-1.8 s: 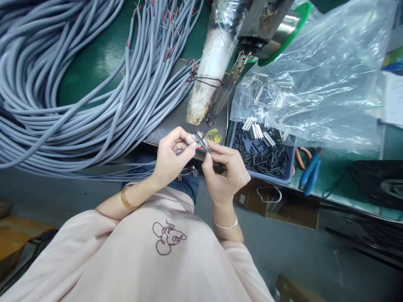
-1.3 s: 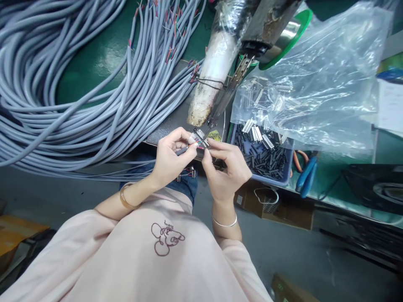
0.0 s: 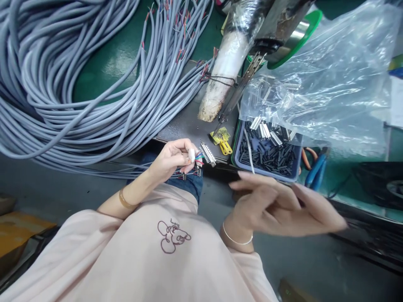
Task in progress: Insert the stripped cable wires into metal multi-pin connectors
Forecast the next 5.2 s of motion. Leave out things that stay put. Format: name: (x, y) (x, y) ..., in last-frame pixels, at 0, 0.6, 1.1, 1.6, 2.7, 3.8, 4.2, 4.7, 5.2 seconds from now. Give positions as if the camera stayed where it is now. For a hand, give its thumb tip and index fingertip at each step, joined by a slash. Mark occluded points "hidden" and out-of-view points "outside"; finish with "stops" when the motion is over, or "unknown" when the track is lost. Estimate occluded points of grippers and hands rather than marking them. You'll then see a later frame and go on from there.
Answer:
grey cable with stripped wires: (183, 164) (188, 151) (191, 144) (192, 146) (193, 157) (186, 162) stops
metal multi-pin connector: (208, 154) (207, 140) (213, 132) (212, 137) (216, 155) (204, 152) stops
thin solder wire strand: (250, 155) hidden hidden hidden (225, 137) (228, 133) (229, 131) (233, 137) (232, 134)
left hand: (199, 164)/(188, 160) (209, 151)/(198, 149) (209, 141)/(202, 141) (209, 144)/(205, 146) (213, 161)/(205, 151) (208, 162)/(200, 159) (201, 167)/(202, 162) (205, 165)/(198, 160) (199, 163)/(191, 160)
right hand: (250, 186)/(274, 183) (213, 153)/(212, 158) (217, 145)/(216, 151) (217, 147)/(217, 155) (213, 159)/(215, 164) (205, 161)/(200, 159) (210, 160)/(206, 162) (206, 164)/(200, 160) (222, 166)/(227, 167)

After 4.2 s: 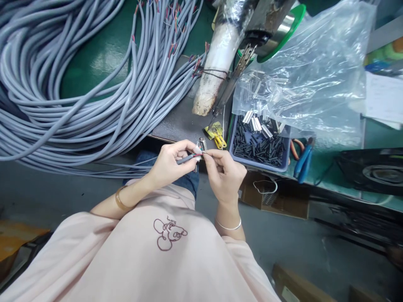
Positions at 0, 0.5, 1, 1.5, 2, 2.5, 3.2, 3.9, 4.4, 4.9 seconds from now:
grey cable with stripped wires: (184, 159) (183, 157) (182, 159) (183, 153) (185, 143) (188, 136) (188, 136) (188, 166) (179, 175) (190, 156)
metal multi-pin connector: (203, 145) (201, 147) (202, 145) (200, 144) (206, 133) (208, 125) (208, 125) (208, 168) (196, 184) (212, 150)
thin solder wire strand: (224, 124) (227, 130) (226, 127) (225, 124) (225, 119) (222, 121) hidden hidden hidden (232, 120)
small black sleeve: hidden hidden hidden hidden hidden hidden hidden hidden (257, 135) (217, 151)
left hand: (198, 162)/(198, 157) (201, 159)/(194, 155) (195, 157)/(187, 155) (199, 156)/(188, 152) (200, 139)/(195, 141) (202, 133)/(198, 138) (203, 135)/(202, 139) (198, 172)/(197, 174) (190, 184)/(183, 178) (211, 157)/(200, 153)
right hand: (206, 154)/(202, 156) (202, 158)/(196, 154) (217, 160)/(222, 160) (206, 154)/(205, 160) (210, 146)/(210, 152) (212, 140)/(214, 145) (210, 137)/(210, 141) unknown

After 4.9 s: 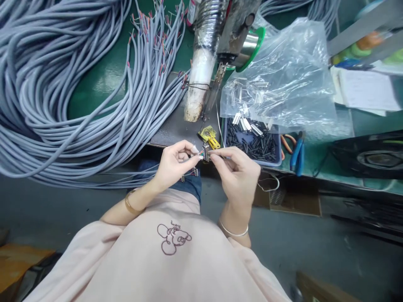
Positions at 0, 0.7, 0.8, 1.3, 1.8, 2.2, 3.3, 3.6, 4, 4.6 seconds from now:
grey cable with stripped wires: (187, 159) (188, 162) (187, 162) (187, 163) (189, 167) (183, 161) (182, 153) (182, 147) (182, 142) (182, 141)
metal multi-pin connector: (206, 152) (205, 154) (204, 154) (202, 157) (195, 156) (204, 155) (197, 143) (198, 136) (198, 131) (199, 132)
thin solder wire strand: (219, 124) (217, 123) (218, 122) (219, 126) (213, 134) (213, 131) (214, 124) (213, 121) (211, 124) (211, 124)
small black sleeve: (210, 153) (202, 154) (202, 154) (199, 154) hidden hidden hidden hidden hidden hidden
left hand: (205, 158)/(195, 156) (202, 160)/(195, 161) (201, 161)/(195, 161) (198, 162)/(192, 163) (198, 172)/(196, 161) (201, 156)/(188, 155) (199, 153)/(187, 154) (198, 144)/(192, 145) (200, 139)/(192, 141) (202, 138)/(191, 141)
right hand: (214, 155)/(210, 159) (206, 154)/(203, 160) (206, 155)/(203, 161) (204, 154)/(203, 160) (191, 161)/(193, 168) (203, 160)/(200, 151) (205, 153)/(208, 158) (206, 146)/(207, 153) (206, 142)/(208, 147) (207, 141)/(206, 148)

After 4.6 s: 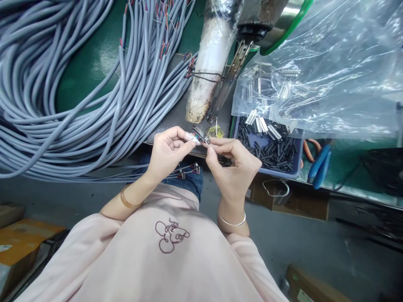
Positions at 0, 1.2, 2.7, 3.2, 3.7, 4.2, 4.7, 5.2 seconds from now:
grey cable with stripped wires: (180, 145) (179, 147) (181, 151) (182, 172) (170, 179) (154, 191) stops
metal multi-pin connector: (201, 135) (203, 132) (201, 139) (201, 168) (190, 175) (179, 180) stops
grey cable with stripped wires: hidden hidden (111, 57) (111, 57) (111, 57) (108, 40) (190, 190) (174, 158)
metal multi-pin connector: hidden hidden hidden hidden hidden hidden (284, 136) (296, 149)
thin solder wire strand: (217, 126) hidden hidden (240, 137) (223, 147) (258, 176) hidden hidden
left hand: (204, 143)/(191, 145) (197, 141)/(194, 145) (193, 147)/(195, 152) (191, 173)/(191, 178) (186, 175)/(175, 174) (133, 105)/(127, 101) (200, 193)/(211, 175) (189, 160)/(184, 153)
right hand: (210, 146)/(209, 154) (201, 142)/(205, 150) (202, 150)/(206, 158) (248, 161)/(247, 162) (226, 168)/(231, 161) (247, 208)/(244, 226) (270, 135)/(274, 139) (301, 151)/(314, 166)

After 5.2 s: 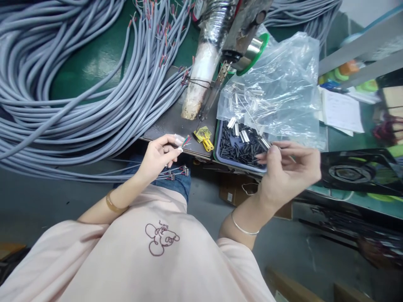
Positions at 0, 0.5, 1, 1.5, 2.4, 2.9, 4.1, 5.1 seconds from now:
grey cable with stripped wires: (173, 147) (179, 146) (181, 146) (184, 154) (182, 152) (184, 155) (180, 150) (181, 136)
metal multi-pin connector: (264, 143) (213, 149) (210, 142) (206, 145) (207, 150) (199, 147) (205, 145) (200, 136)
left hand: (184, 152)/(179, 147) (194, 155)/(186, 148) (195, 152)/(188, 149) (194, 159)/(191, 156) (195, 158)/(187, 154) (195, 160)/(188, 159) (194, 155)/(186, 153) (195, 138)/(184, 139)
right hand: (268, 144)/(277, 156) (218, 151)/(220, 159) (211, 152)/(208, 152) (205, 153)/(202, 151) (210, 153)/(210, 159) (199, 156)/(196, 153) (209, 154)/(209, 157) (199, 143)/(199, 147)

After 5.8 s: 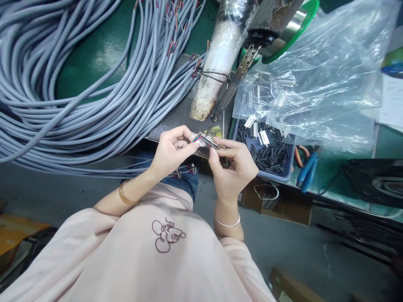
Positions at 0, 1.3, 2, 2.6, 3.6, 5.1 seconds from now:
grey cable with stripped wires: (186, 143) (187, 141) (187, 143) (189, 158) stops
metal multi-pin connector: (208, 141) (208, 139) (208, 141) (208, 159) (201, 170) (205, 163)
thin solder wire strand: hidden hidden hidden (221, 132) (216, 136) (225, 139)
left hand: (204, 146)/(192, 145) (204, 142)/(192, 143) (203, 145)/(193, 146) (197, 164)/(200, 158) (196, 170)/(197, 168) (205, 163)/(193, 160)
right hand: (211, 147)/(212, 156) (207, 145)/(209, 153) (207, 149)/(207, 157) (217, 153)/(212, 152) (204, 158)/(198, 159) (230, 163)/(230, 157)

